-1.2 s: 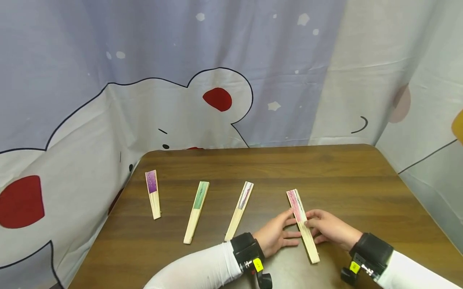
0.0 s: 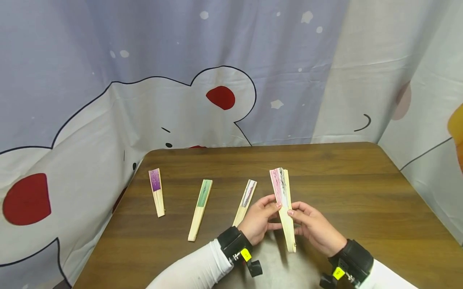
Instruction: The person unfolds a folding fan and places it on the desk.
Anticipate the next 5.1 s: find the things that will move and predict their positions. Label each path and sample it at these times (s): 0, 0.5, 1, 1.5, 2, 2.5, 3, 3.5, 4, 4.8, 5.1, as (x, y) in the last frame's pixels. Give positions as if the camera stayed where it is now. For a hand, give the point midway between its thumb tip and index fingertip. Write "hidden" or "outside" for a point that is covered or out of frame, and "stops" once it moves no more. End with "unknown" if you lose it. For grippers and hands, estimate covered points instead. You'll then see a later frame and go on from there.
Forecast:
pink folding fan: (285, 208) (288, 203) (292, 197) (304, 185) (317, 179) (330, 171) (338, 166) (336, 168) (335, 167) stops
white floral folding fan: (244, 206) (244, 206) (244, 206) (244, 206) (244, 206) (244, 206) (244, 206) (244, 206) (243, 208) (241, 212) (249, 219)
left hand: (278, 199) (275, 194) (266, 187) (254, 181) (259, 183) (277, 187) (285, 181) (285, 180) (282, 174) (246, 193) (255, 200)
right hand: (283, 210) (289, 206) (301, 203) (322, 196) (338, 191) (352, 183) (353, 176) (351, 177) (353, 175) (274, 197) (263, 197)

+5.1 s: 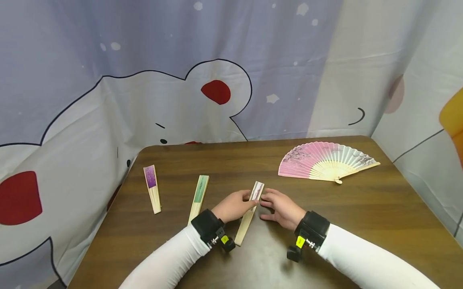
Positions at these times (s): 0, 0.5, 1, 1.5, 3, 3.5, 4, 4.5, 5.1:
white floral folding fan: (250, 211) (259, 210) (263, 211) (262, 203) (269, 193) (276, 187) (286, 184) (304, 182) (344, 196)
left hand: (252, 195) (255, 193) (257, 194) (254, 188) (249, 186) (241, 180) (241, 182) (255, 198) (288, 226)
right hand: (260, 192) (258, 196) (256, 197) (260, 202) (278, 199) (292, 195) (305, 194) (327, 193) (373, 211)

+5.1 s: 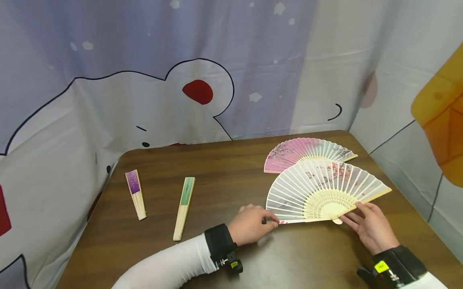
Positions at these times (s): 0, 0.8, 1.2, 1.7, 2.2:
white floral folding fan: (326, 189) (344, 207) (346, 209) (343, 210) (341, 209)
left hand: (275, 222) (291, 242) (293, 240) (294, 240) (273, 218)
right hand: (352, 201) (367, 221) (370, 221) (370, 222) (347, 206)

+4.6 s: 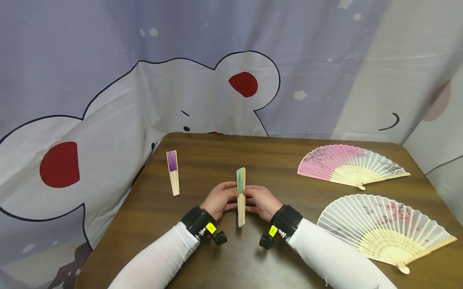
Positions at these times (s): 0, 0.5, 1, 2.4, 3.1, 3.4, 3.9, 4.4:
green folding fan: (241, 196) (257, 195) (264, 189) (264, 179) (265, 172) (266, 168) (271, 162) (278, 156)
left hand: (235, 186) (251, 183) (259, 179) (252, 176) (243, 171) (236, 165) (229, 163) (223, 165)
right hand: (239, 189) (254, 188) (262, 185) (271, 183) (280, 179) (285, 175) (292, 172) (301, 168)

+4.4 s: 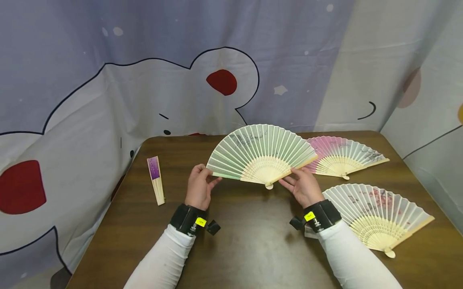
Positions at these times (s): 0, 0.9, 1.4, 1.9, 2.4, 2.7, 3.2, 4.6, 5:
green folding fan: (263, 155) (257, 150) (235, 159) (232, 159) (229, 159) (226, 161) stops
purple folding fan: (156, 180) (156, 180) (156, 180) (156, 180) (156, 180) (156, 180) (152, 179) (188, 178) (225, 180)
left hand: (208, 168) (212, 175) (195, 181) (194, 181) (192, 176) (174, 173) (158, 179) (188, 181) (223, 183)
right hand: (287, 165) (282, 158) (260, 160) (255, 162) (255, 160) (228, 163) (175, 184) (193, 184) (229, 181)

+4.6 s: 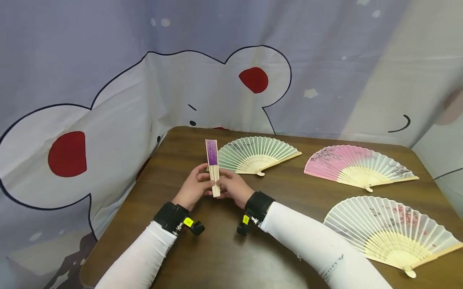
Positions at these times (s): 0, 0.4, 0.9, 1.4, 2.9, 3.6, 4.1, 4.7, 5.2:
purple folding fan: (213, 167) (250, 173) (276, 184) (274, 187) (277, 185) (280, 188) (283, 187) (287, 182) (289, 179)
left hand: (210, 172) (244, 177) (269, 186) (267, 187) (262, 186) (247, 180) (235, 184) (227, 189) (231, 198)
right hand: (214, 175) (249, 176) (274, 187) (272, 191) (284, 195) (296, 199) (301, 199) (307, 193) (310, 190)

